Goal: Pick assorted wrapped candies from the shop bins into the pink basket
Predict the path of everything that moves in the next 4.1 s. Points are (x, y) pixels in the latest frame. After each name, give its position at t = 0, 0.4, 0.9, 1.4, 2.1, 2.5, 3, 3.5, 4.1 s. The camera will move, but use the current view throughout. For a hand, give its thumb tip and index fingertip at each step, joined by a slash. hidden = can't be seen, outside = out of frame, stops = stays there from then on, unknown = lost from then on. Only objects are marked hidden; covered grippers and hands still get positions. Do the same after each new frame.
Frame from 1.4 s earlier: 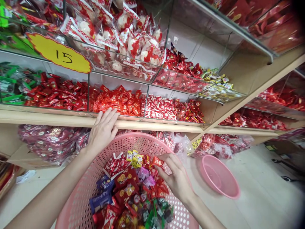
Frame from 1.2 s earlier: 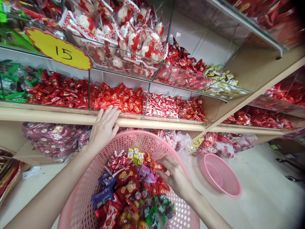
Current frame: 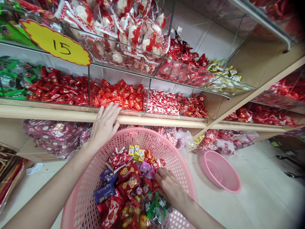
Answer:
orange-red candy packet: (156, 183) (156, 183) (155, 184) (156, 182) (157, 181) (171, 178) (168, 182) stops
right hand: (159, 187)/(155, 181) (158, 189)/(155, 180) (157, 190)/(155, 179) (158, 183)/(155, 181) (161, 181)/(160, 185) (180, 173)/(177, 176) (179, 176)/(172, 178) (191, 179)/(196, 171) (189, 220)/(177, 190)

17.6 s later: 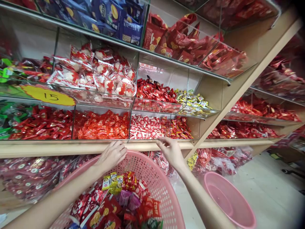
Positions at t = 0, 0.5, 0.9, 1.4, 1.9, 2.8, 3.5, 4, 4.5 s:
pink perforated basket: (117, 207) (115, 211) (112, 217) (110, 218) (109, 219) (110, 214) (114, 207) (114, 207) (112, 212)
small red-and-white candy: hidden hidden (148, 137) (145, 148) (150, 186) (144, 185) stops
small red-and-white candy: hidden hidden hidden hidden hidden hidden hidden (153, 122) (145, 142)
left hand: (127, 152)/(126, 152) (123, 153)/(122, 153) (125, 153)/(124, 152) (124, 153)/(122, 153) stops
right hand: (157, 141)/(157, 141) (144, 134)/(146, 139) (143, 134)/(146, 137) (150, 147)/(152, 151) (156, 182)/(157, 189) (154, 159)/(151, 162) (146, 131)/(145, 130) (153, 122)/(153, 124) (148, 139)/(150, 140)

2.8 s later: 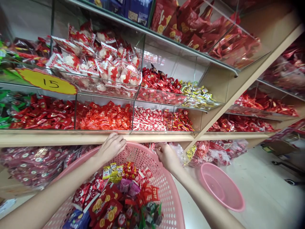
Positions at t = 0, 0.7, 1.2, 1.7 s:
pink perforated basket: (116, 198) (119, 192) (119, 192) (117, 197)
small red-and-white candy: hidden hidden (156, 114) (148, 132)
right hand: (157, 149)/(154, 152) (148, 122)/(147, 121) (156, 114)/(156, 116) (152, 129)/(154, 131)

